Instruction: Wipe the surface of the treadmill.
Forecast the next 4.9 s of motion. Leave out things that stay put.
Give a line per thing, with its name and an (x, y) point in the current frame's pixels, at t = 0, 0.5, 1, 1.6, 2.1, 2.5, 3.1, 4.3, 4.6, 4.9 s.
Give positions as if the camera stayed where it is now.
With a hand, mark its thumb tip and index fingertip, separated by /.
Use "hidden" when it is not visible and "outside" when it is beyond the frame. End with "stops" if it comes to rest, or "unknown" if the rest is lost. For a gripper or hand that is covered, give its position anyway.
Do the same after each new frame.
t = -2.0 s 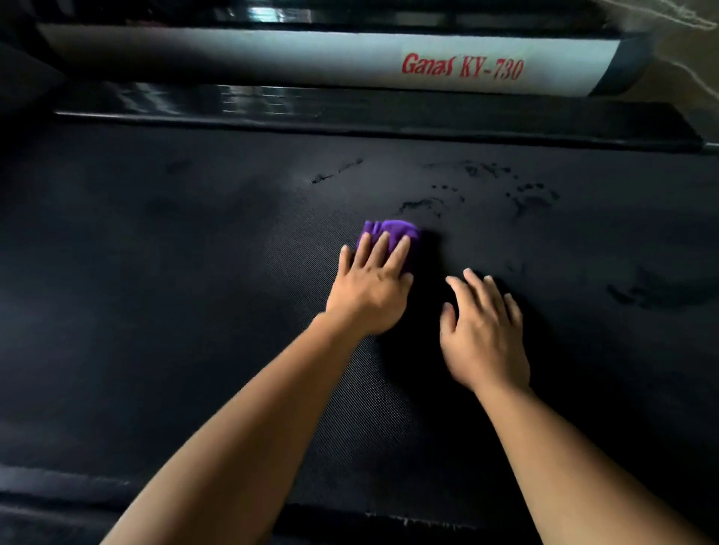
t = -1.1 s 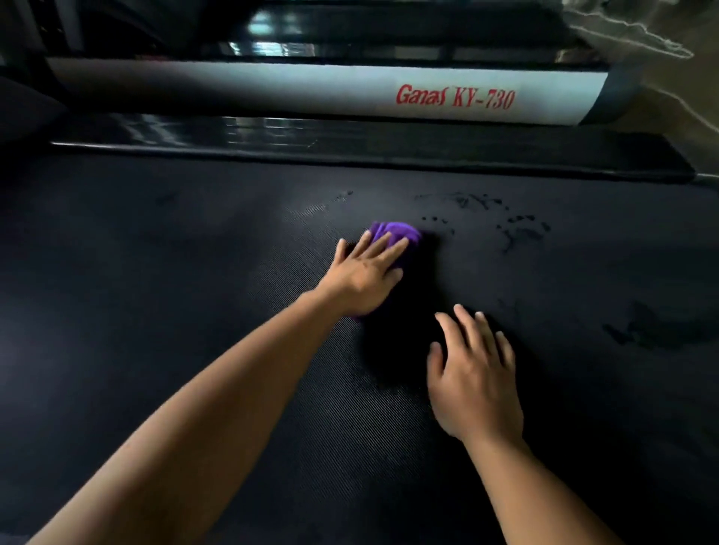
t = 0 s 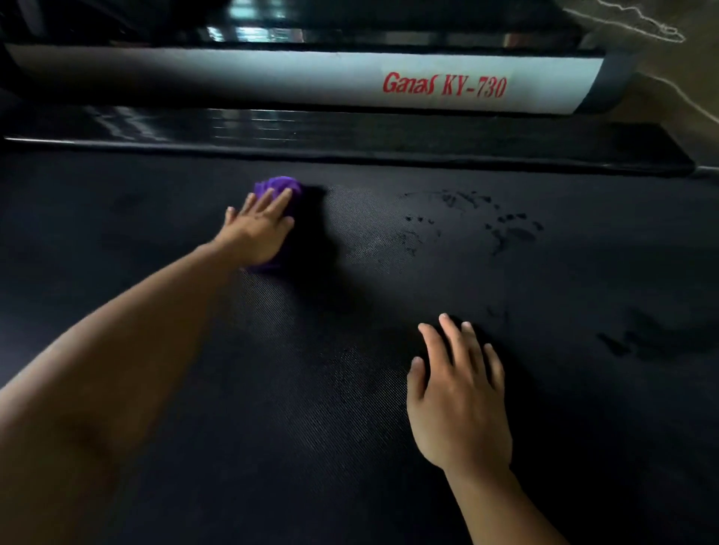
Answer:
purple cleaning cloth: (275, 202) (374, 228) (320, 184) (253, 239) (320, 313) (243, 257) (203, 262) (249, 434) (262, 368) (541, 431)
left hand: (289, 218)/(287, 190) (377, 254)/(385, 220) (345, 200)/(334, 170) (273, 265)/(264, 226) (335, 360)/(337, 303) (272, 283)/(261, 244) (231, 288)/(220, 250) (258, 498)/(270, 422) (290, 404)/(282, 345) (572, 498)/(568, 420)
right hand: (422, 361)/(430, 330) (421, 363)/(429, 331) (423, 360)/(432, 332) (424, 361)/(432, 331) (423, 363)/(431, 331) (420, 362)/(430, 329) (421, 360)/(431, 328) (427, 387)/(428, 346) (565, 485)/(554, 430) outside

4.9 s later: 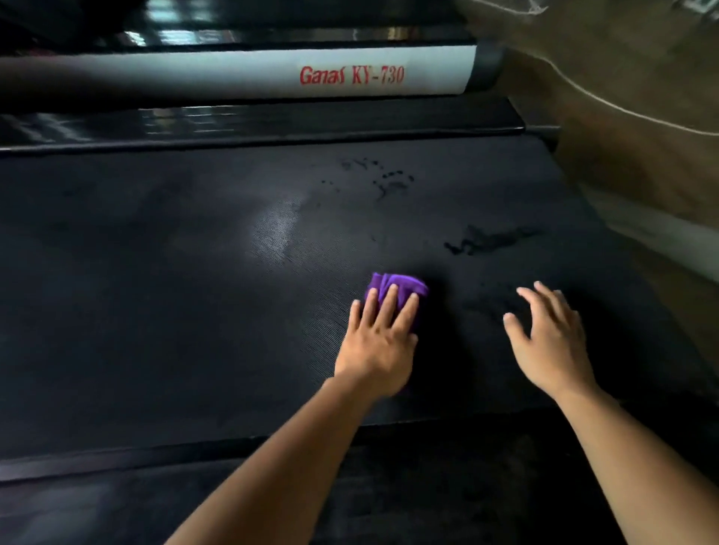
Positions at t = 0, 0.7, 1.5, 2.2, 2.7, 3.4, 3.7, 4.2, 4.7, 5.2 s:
purple cleaning cloth: (393, 300) (386, 240) (399, 223) (428, 217) (431, 253) (412, 252) (466, 242) (383, 263) (540, 239) (445, 253)
left hand: (411, 334)/(410, 291) (409, 265)/(400, 230) (419, 244)/(414, 215) (446, 241)/(436, 210) (443, 277)/(436, 241) (425, 276)/(417, 242) (483, 269)/(475, 233) (405, 286)/(393, 251) (564, 266)/(555, 234) (459, 278)/(450, 244)
right hand: (508, 318)/(521, 294) (501, 325)/(532, 296) (505, 324)/(532, 296) (511, 320)/(531, 296) (512, 321)/(531, 298) (518, 322)/(531, 295) (517, 323)/(532, 297) (556, 321)/(562, 296) (601, 322)/(618, 296) (602, 319)/(620, 295)

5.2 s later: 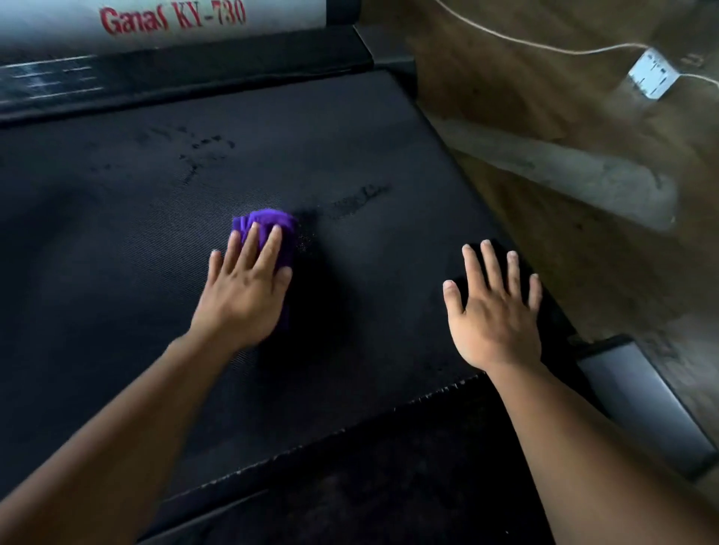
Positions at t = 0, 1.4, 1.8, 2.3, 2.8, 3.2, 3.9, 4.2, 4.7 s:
purple cleaning cloth: (263, 238) (342, 335) (393, 293) (323, 183) (318, 204) (399, 247) (416, 216) (395, 281) (437, 282)
left hand: (285, 267)/(271, 225) (348, 385)/(354, 326) (406, 336)/(409, 283) (343, 207)/(333, 170) (326, 228)/(326, 190) (400, 276)/(412, 233) (423, 246)/(429, 203) (406, 315)/(411, 265) (454, 318)/(452, 265)
right hand: (451, 283)/(472, 249) (462, 282)/(472, 250) (461, 282)/(472, 249) (459, 284)/(472, 252) (459, 282)/(472, 253) (459, 285)/(470, 254) (460, 281)/(470, 253) (464, 295)/(475, 257) (551, 352)/(564, 320)

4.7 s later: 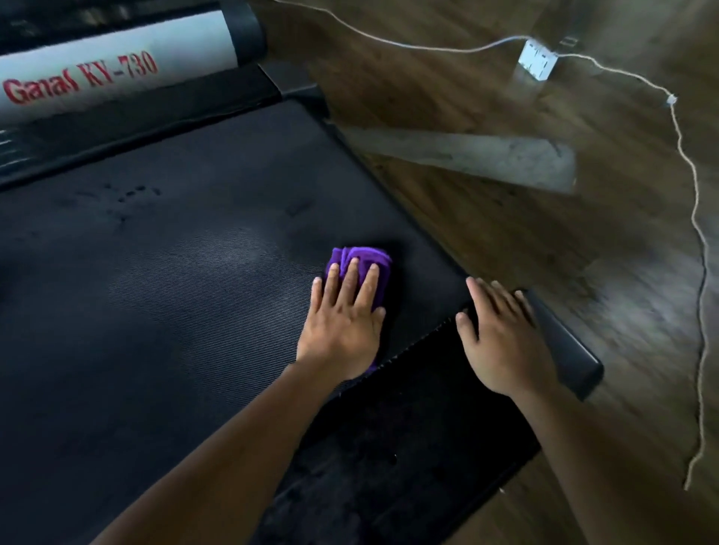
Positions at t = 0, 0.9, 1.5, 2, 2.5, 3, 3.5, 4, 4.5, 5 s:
purple cleaning cloth: (358, 278) (406, 268) (317, 230) (409, 234) (368, 214) (394, 294) (432, 280) (359, 307) (238, 332) (65, 358)
left hand: (379, 305)/(369, 261) (424, 298)/(417, 256) (333, 253)/(325, 218) (412, 263)/(417, 228) (375, 237)/(376, 203) (394, 332)/(404, 288) (431, 311)/(445, 270) (360, 337)/(369, 297) (241, 360)/(247, 321) (79, 384)/(68, 339)
right hand: (462, 315)/(473, 286) (466, 315)/(478, 287) (465, 314)/(477, 282) (466, 315)/(476, 289) (464, 312)/(476, 281) (466, 318)/(478, 289) (465, 312)/(476, 281) (474, 321)/(482, 313) (348, 341)/(355, 346) (186, 361)/(195, 343)

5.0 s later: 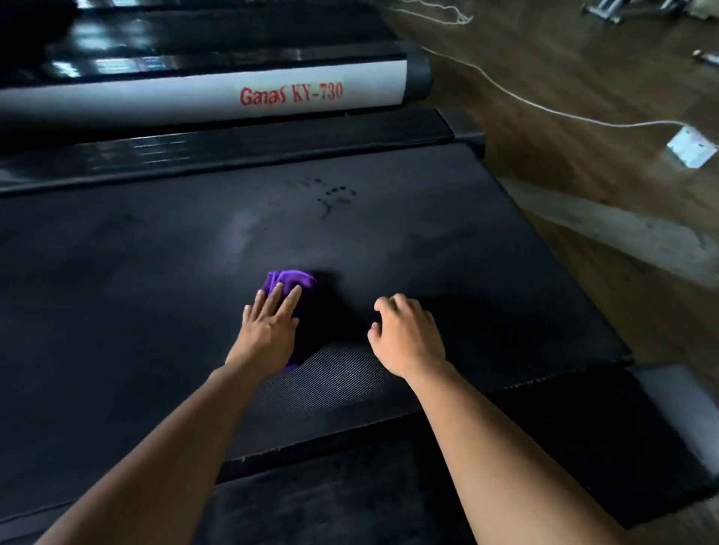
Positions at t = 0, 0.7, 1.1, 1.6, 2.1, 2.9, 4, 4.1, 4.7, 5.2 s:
purple cleaning cloth: (289, 296) (193, 238) (241, 192) (204, 220) (250, 235) (263, 213) (314, 189) (349, 182) (280, 182) (414, 210)
left hand: (293, 317)/(292, 282) (210, 253)/(198, 227) (262, 206)/(253, 184) (216, 236)/(210, 212) (256, 259)/(259, 231) (268, 233)/(266, 207) (329, 200)/(320, 180) (365, 195)/(357, 175) (293, 191)/(283, 174) (419, 229)/(425, 207)
right hand: (375, 325)/(380, 313) (298, 265)/(308, 240) (300, 257)/(313, 232) (305, 256)/(320, 238) (304, 256)/(318, 235) (306, 259)/(321, 241) (428, 264)/(443, 243) stops

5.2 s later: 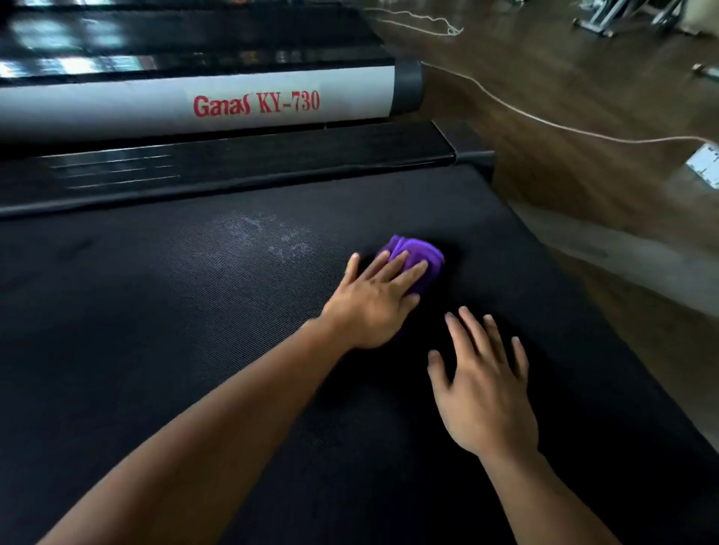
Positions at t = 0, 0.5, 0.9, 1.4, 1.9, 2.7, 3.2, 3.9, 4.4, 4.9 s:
purple cleaning cloth: (408, 265) (282, 218) (303, 301) (361, 217) (416, 266) (465, 185) (505, 241) (589, 372) (433, 420) (544, 484)
left hand: (415, 295)/(423, 259) (303, 236)/(295, 207) (309, 331)/(312, 286) (383, 235)/(372, 206) (421, 291)/(424, 254) (478, 200)/(476, 176) (511, 262)/(520, 234) (604, 418)/(613, 368) (445, 471)/(446, 405) (548, 539)/(574, 474)
right hand: (435, 355)/(451, 319) (434, 353)/(451, 317) (439, 354)/(452, 317) (520, 359)/(536, 319) (539, 356)/(547, 325) (535, 355)/(547, 325) (543, 354)/(547, 317) outside/(678, 496) outside/(681, 543) outside/(674, 535)

